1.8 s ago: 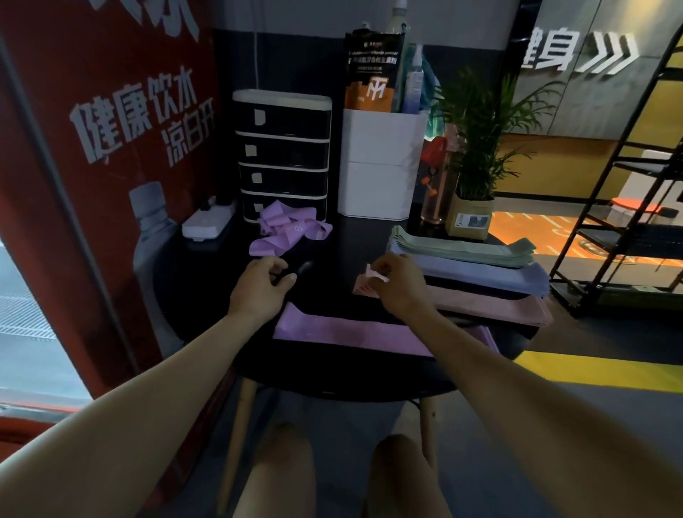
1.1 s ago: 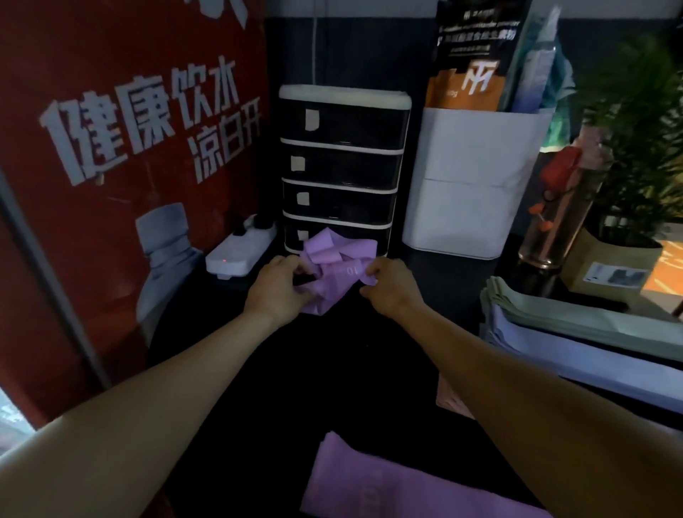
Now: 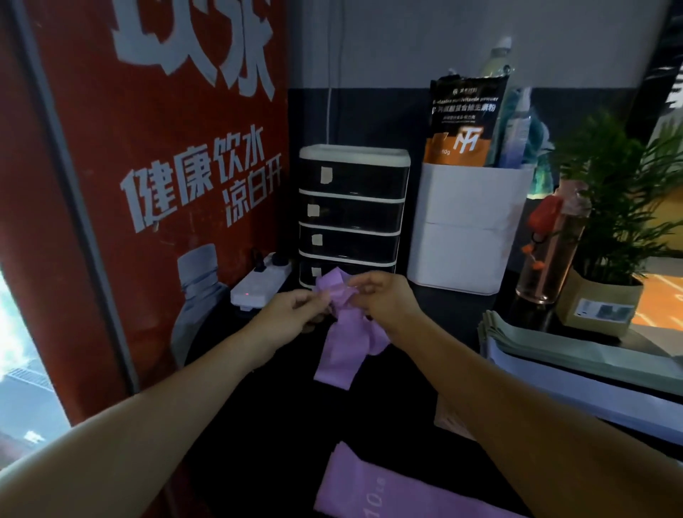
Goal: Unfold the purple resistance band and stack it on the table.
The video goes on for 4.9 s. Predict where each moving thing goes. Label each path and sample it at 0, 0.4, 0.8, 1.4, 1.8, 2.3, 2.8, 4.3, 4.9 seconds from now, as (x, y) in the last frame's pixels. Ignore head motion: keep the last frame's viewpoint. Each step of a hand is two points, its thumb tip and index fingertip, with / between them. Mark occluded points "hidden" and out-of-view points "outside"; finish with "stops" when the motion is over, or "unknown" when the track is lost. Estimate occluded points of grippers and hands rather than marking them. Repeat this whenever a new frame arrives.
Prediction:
purple resistance band: (344, 336) (359, 300) (399, 314) (469, 275) (436, 331) (532, 348) (443, 397) (474, 451) (491, 509)
left hand: (330, 294)/(336, 304) (359, 271)/(353, 256) (396, 219)/(382, 201) (457, 105)/(471, 102) (463, 82)/(473, 75) (480, 39)/(495, 108) (427, 161)/(457, 151) (303, 350)/(313, 331) (325, 403)/(333, 387)
right hand: (352, 304)/(346, 290) (359, 248)/(358, 234) (388, 150)/(395, 169) (480, 49)/(501, 104) (497, 73)/(477, 100) (476, 113)/(437, 109) (436, 219)/(433, 192) (631, 506)/outside outside

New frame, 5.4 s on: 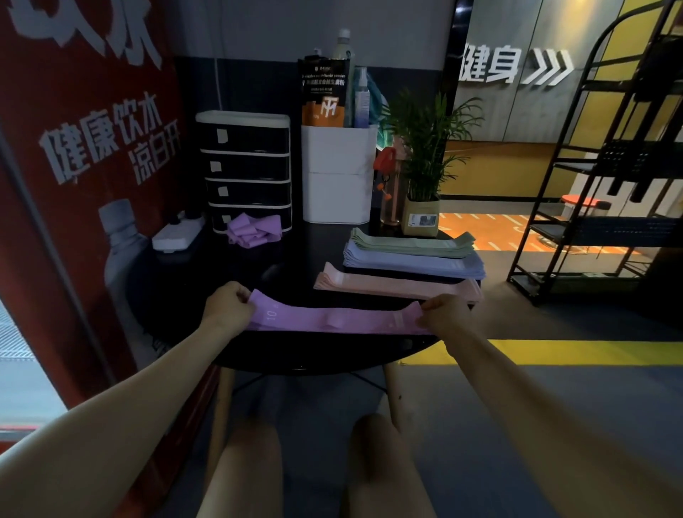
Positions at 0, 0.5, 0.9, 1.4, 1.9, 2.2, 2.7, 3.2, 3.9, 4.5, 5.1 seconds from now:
purple resistance band: (335, 318) (338, 321) (339, 321) (334, 322) (327, 320) (325, 320) (351, 321) (357, 321) (332, 320) (273, 313) (273, 313)
left hand: (247, 305)/(250, 300) (245, 299)/(247, 299) (244, 303)/(245, 299) (249, 302)/(247, 294) (248, 299)/(249, 289) (250, 300)/(250, 291) (350, 324)/(347, 286) (350, 325)/(350, 301) (313, 325)/(322, 321) (256, 249)/(259, 239) (236, 234)/(236, 219)
right hand: (418, 321)/(419, 314) (421, 305)/(420, 301) (426, 312)/(425, 309) (355, 316)/(358, 295) (322, 329)/(327, 301) (322, 329)/(326, 303) (378, 335)/(380, 297) (387, 330)/(386, 301) (355, 322)/(343, 317) (299, 248)/(294, 241) (272, 228)/(274, 214)

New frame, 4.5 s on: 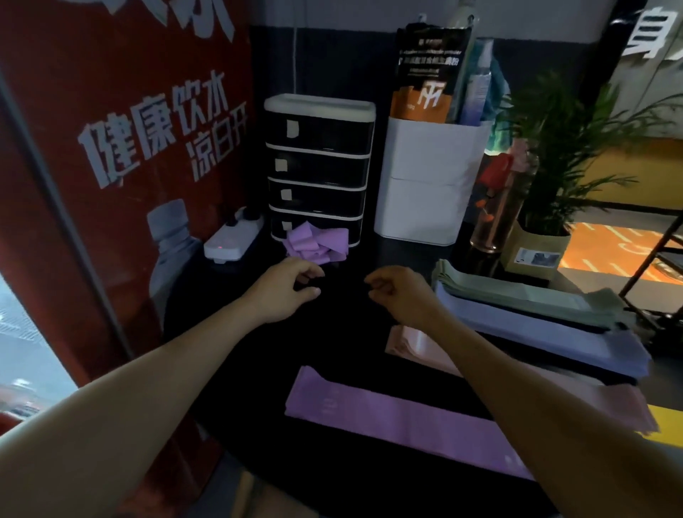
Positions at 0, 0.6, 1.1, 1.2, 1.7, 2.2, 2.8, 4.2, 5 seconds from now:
purple resistance band: (316, 242) (316, 243) (308, 250) (309, 251) (312, 223) (314, 213) (290, 217) (315, 263) (323, 268)
purple resistance band: hidden (320, 245) (311, 255) (313, 258) (328, 265) (339, 277) (337, 293) (327, 301) (311, 305)
left hand: (317, 288)/(321, 272) (295, 251)/(297, 231) (291, 263)/(293, 262) (287, 259)/(290, 258) (283, 209)/(279, 209) (250, 184)/(253, 184) (219, 171)/(226, 165) (281, 220)/(285, 221) (331, 250)/(322, 221)
right hand: (371, 293)/(365, 280) (338, 246)/(341, 227) (330, 259)/(321, 258) (331, 254)/(321, 253) (335, 235)/(336, 222) (365, 193)/(360, 192) (370, 205)/(365, 213) (351, 262)/(344, 266) (346, 238)/(340, 236)

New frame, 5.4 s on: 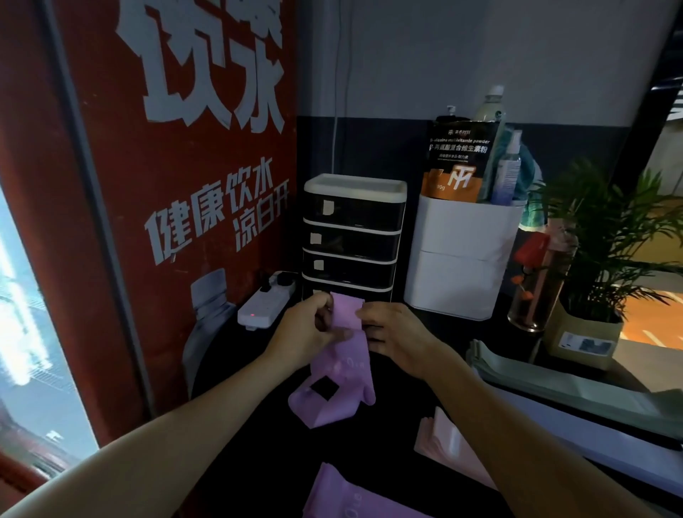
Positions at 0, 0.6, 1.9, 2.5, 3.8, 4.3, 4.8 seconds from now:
purple resistance band: (344, 358) (338, 346) (303, 315) (325, 314) (330, 351) (329, 344) (332, 307)
purple resistance band: (324, 402) (328, 412) (350, 374) stops
left hand: (354, 333)/(338, 316) (309, 294)/(310, 298) (304, 240)/(317, 222) (275, 315)/(270, 311) (354, 327)/(343, 320) (349, 303)/(346, 301) (353, 243)/(348, 237)
right hand: (348, 320)/(347, 323) (377, 305)/(373, 308) (315, 304)/(313, 278) (376, 290)/(370, 290) (375, 311)/(369, 302) (355, 304)/(353, 303) (358, 218)/(351, 217)

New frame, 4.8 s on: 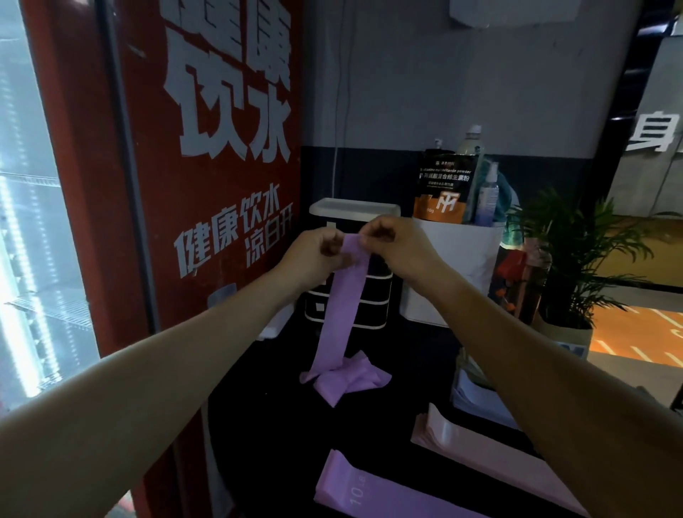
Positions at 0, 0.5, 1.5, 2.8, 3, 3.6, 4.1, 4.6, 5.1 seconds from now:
purple resistance band: (339, 312) (397, 300) (431, 417) outside outside (424, 516) stops
purple resistance band: (352, 378) (352, 378) (352, 378) (352, 378) (352, 378) (352, 378) (350, 376) (348, 373) (339, 353)
left hand: (357, 258)/(352, 253) (394, 203)/(394, 196) (341, 360)/(338, 349) (334, 458)/(323, 463) (335, 462)/(323, 458) (339, 431)/(328, 425) (325, 392)/(318, 378) (341, 386)/(330, 365) (311, 343)/(309, 340)
right hand: (361, 237)/(355, 236) (390, 284)/(385, 270) (542, 470)/(539, 479) outside outside (538, 483)/(553, 477) (387, 405)/(393, 391) (371, 379)/(372, 376) (367, 339)/(372, 347)

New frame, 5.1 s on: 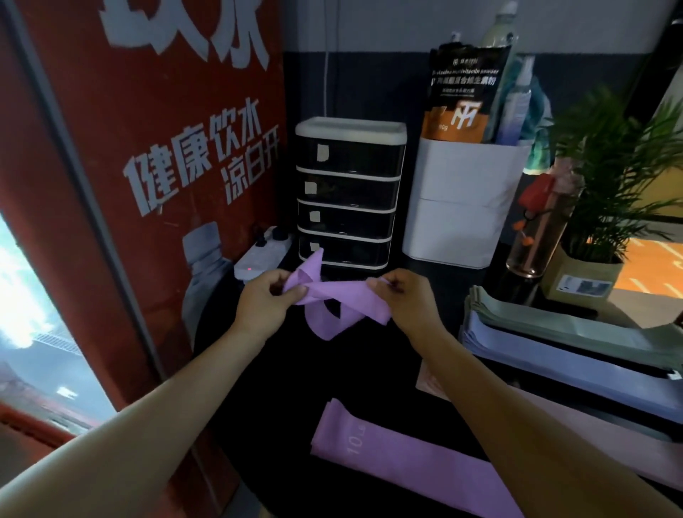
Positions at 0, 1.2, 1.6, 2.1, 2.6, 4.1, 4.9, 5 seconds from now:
purple resistance band: (336, 297) (339, 284) (337, 295) (322, 297) (319, 301) (356, 295) (354, 309) (352, 300)
left hand: (303, 287)/(301, 284) (237, 279)/(246, 273) (254, 279)/(263, 284) (225, 261)/(232, 269) (226, 273)/(224, 280) (337, 232)/(332, 225) (346, 199)/(360, 231) (347, 204)/(353, 227)
right hand: (367, 281)/(374, 289) (436, 246)/(425, 259) (441, 257)/(428, 263) (413, 293)/(419, 288) (409, 282)/(394, 283) (361, 224)/(368, 243) (349, 226)/(340, 233) (355, 222)/(340, 226)

